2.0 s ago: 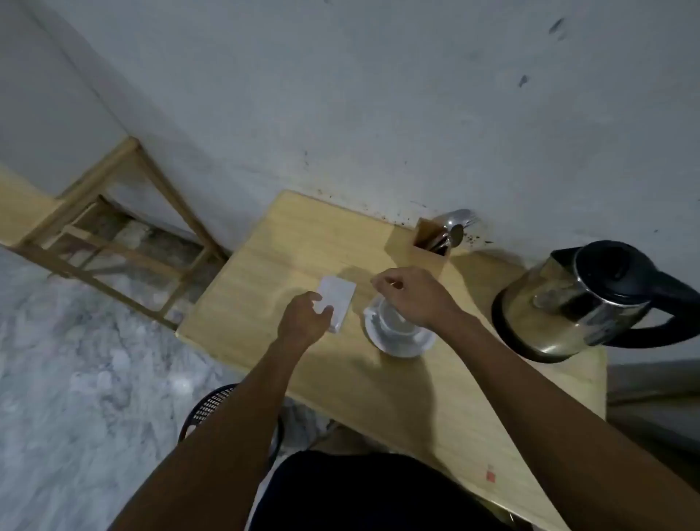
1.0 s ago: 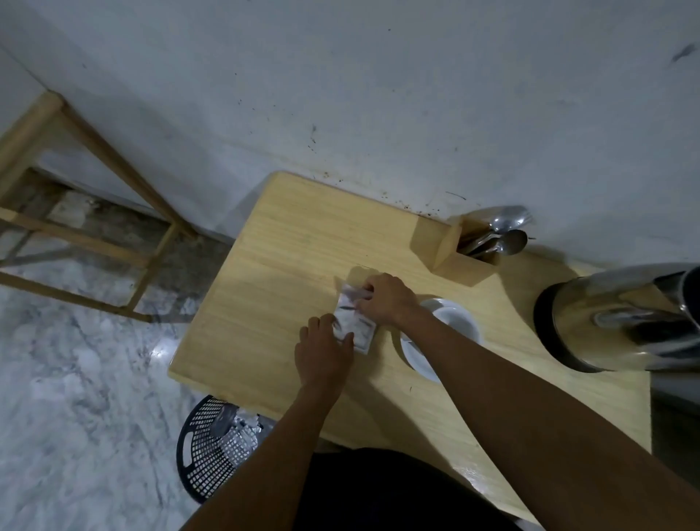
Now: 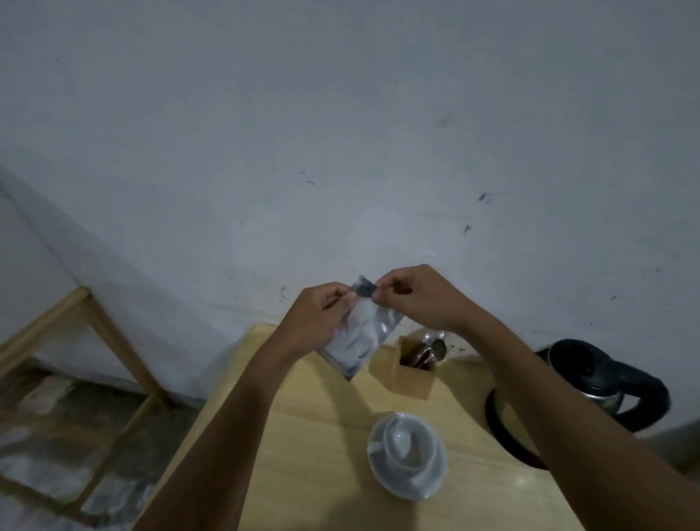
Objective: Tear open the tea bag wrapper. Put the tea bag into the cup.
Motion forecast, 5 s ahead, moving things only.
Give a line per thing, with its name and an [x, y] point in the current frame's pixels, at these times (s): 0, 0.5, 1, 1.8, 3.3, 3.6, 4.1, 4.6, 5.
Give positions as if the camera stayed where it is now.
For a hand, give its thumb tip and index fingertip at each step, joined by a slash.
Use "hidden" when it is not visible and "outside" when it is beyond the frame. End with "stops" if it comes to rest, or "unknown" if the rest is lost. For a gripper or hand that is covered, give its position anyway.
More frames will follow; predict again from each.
silver foil tea wrapper: [359, 328] [365, 326] [355, 325] [353, 323] [346, 334] [341, 345] [319, 373] [300, 410] [313, 406]
narrow silver foil strip: hidden hidden hidden hidden hidden [383, 323] [387, 379] [337, 425] [338, 426]
left hand: [354, 294]/[356, 309] [366, 281]/[371, 297] [364, 278]/[368, 296] [363, 272]/[371, 289] [351, 294]/[360, 307] [347, 305]/[347, 324] [320, 334]/[318, 355] [296, 373]/[302, 386] [305, 369]/[315, 383]
right hand: [374, 296]/[373, 299] [375, 277]/[374, 277] [370, 279]/[372, 283] [372, 278]/[368, 273] [386, 307]/[382, 306] [400, 328]/[395, 327] [401, 359]/[402, 354] [343, 400]/[339, 408] [343, 385]/[338, 395]

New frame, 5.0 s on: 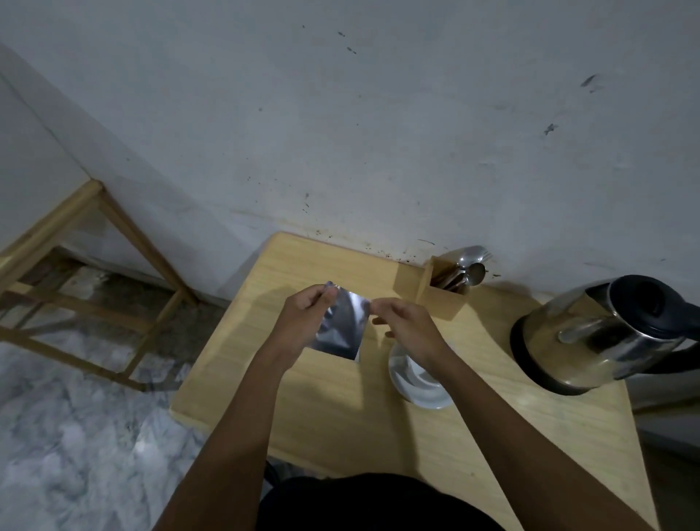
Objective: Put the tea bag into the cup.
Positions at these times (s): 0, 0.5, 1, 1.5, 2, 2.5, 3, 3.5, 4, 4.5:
silver foil tea wrapper: [340, 322] [429, 334] [479, 357] [472, 368] [453, 357] [440, 358] [440, 348] stops
left hand: [334, 285]/[344, 300] [411, 310]/[416, 317] [416, 338]/[414, 327] [402, 364]/[406, 357] [402, 363]/[404, 358] [412, 354]/[408, 334] [410, 342]/[415, 344] [409, 345]/[415, 346] [415, 346]/[414, 347] [415, 346]/[416, 348]
right hand: [372, 305]/[366, 314] [444, 334]/[439, 332] [494, 378]/[494, 372] [488, 372]/[499, 355] [473, 349]/[465, 328] [466, 338]/[448, 327] [473, 343]/[467, 331] [466, 338]/[461, 335] stops

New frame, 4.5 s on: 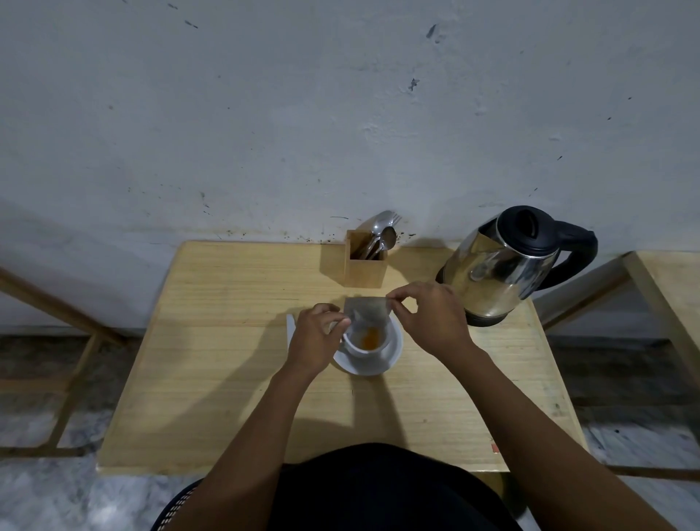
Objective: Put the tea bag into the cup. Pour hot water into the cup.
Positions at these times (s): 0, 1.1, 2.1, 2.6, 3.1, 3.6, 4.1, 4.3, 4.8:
silver foil tea wrapper: [366, 313] [370, 309] [361, 306] [304, 322] [305, 335] [301, 332] [297, 337] stops
left hand: [347, 320]/[350, 322] [357, 309]/[358, 308] [328, 284]/[342, 315] [293, 323]/[291, 341] [307, 348]/[299, 320] [315, 340]/[309, 325] [345, 328]/[345, 329] stops
right hand: [390, 300]/[386, 298] [387, 306]/[390, 302] [388, 315]/[385, 315] [354, 342]/[366, 304] [347, 349]/[367, 305] [355, 335]/[377, 297] [455, 300]/[454, 292] [516, 275]/[518, 266] [554, 219]/[551, 224]

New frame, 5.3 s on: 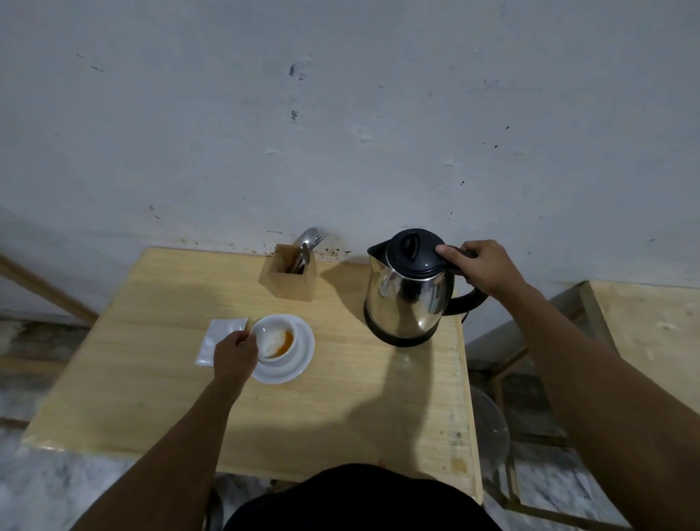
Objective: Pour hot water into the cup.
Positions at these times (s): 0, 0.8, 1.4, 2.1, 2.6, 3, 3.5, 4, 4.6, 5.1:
steel electric kettle with black handle: [408, 287] [385, 270] [344, 315] [332, 309] [337, 299] [340, 292] [341, 285] [341, 273] [340, 269] [333, 265]
left hand: [252, 339]/[260, 352] [253, 336]/[259, 347] [248, 338]/[256, 334] [250, 339]/[256, 334] [250, 339]/[254, 334] [249, 339]/[255, 335] [248, 338]/[251, 347] [248, 339]/[257, 346] [249, 337]/[258, 340] [250, 336]/[259, 337]
right hand: [437, 246]/[466, 273] [395, 219]/[434, 237] [297, 285]/[335, 263] [265, 295]/[284, 263] [262, 292]/[279, 256] [263, 285]/[286, 248] [262, 280]/[286, 242] [257, 273]/[279, 232] [253, 271]/[272, 228] [248, 271]/[261, 226]

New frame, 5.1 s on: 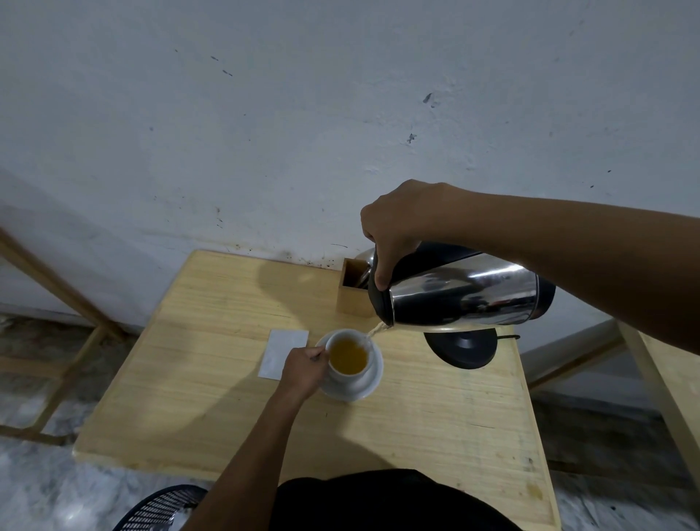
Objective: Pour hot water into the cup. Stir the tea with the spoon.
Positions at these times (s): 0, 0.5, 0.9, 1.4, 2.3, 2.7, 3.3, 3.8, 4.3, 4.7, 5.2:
steel electric kettle with black handle: [459, 288] [447, 289] [444, 305] [443, 327] [485, 310] stops
metal spoon: [375, 275] [375, 275] [375, 275] [375, 275] [375, 275] [375, 275] [375, 275] [375, 275] [375, 275] [376, 274] [392, 252]
left hand: [326, 351]/[330, 351] [325, 350]/[330, 350] [325, 352]/[329, 350] [325, 353]/[334, 354] [322, 352]/[333, 367] [320, 351]/[329, 370] [322, 351]/[329, 369] [323, 351]/[329, 369] [325, 351]/[330, 354] stops
right hand: [378, 288]/[392, 244] [366, 294]/[378, 250] [377, 296]/[397, 258] [422, 294]/[455, 278] [543, 275]/[550, 301] [543, 274]/[548, 299] [560, 277]/[545, 281] [528, 275]/[542, 264] [373, 286]/[387, 280] [374, 278]/[376, 282] [393, 255]/[397, 253]

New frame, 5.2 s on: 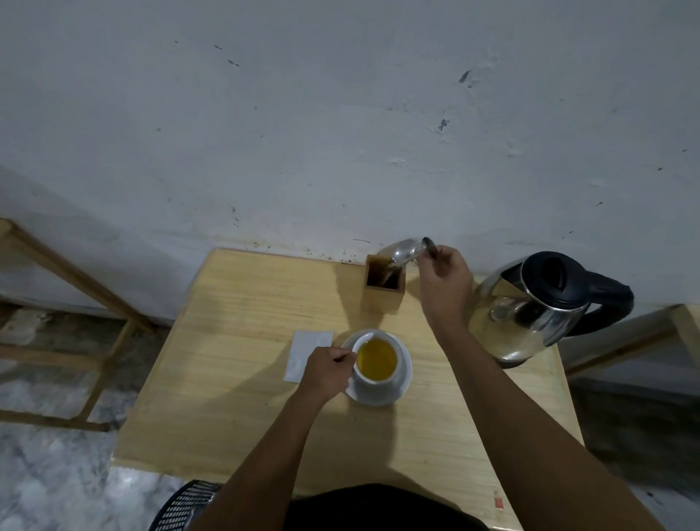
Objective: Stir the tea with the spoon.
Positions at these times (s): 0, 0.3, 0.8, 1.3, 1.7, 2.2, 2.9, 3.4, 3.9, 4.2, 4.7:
metal spoon: [422, 252] [445, 275] [429, 361] [417, 364] [407, 365] [399, 375] [385, 353] [388, 349] [392, 356] [388, 350] [395, 356]
right hand: [423, 255]/[427, 253] [437, 276]/[444, 273] [422, 356]/[414, 341] [422, 372]/[421, 384] [421, 371]/[420, 367] [405, 368]/[409, 364] [386, 339]/[394, 344] [392, 334]/[402, 338] [395, 341]/[408, 342] [389, 339]/[397, 341] [395, 342]/[407, 341]

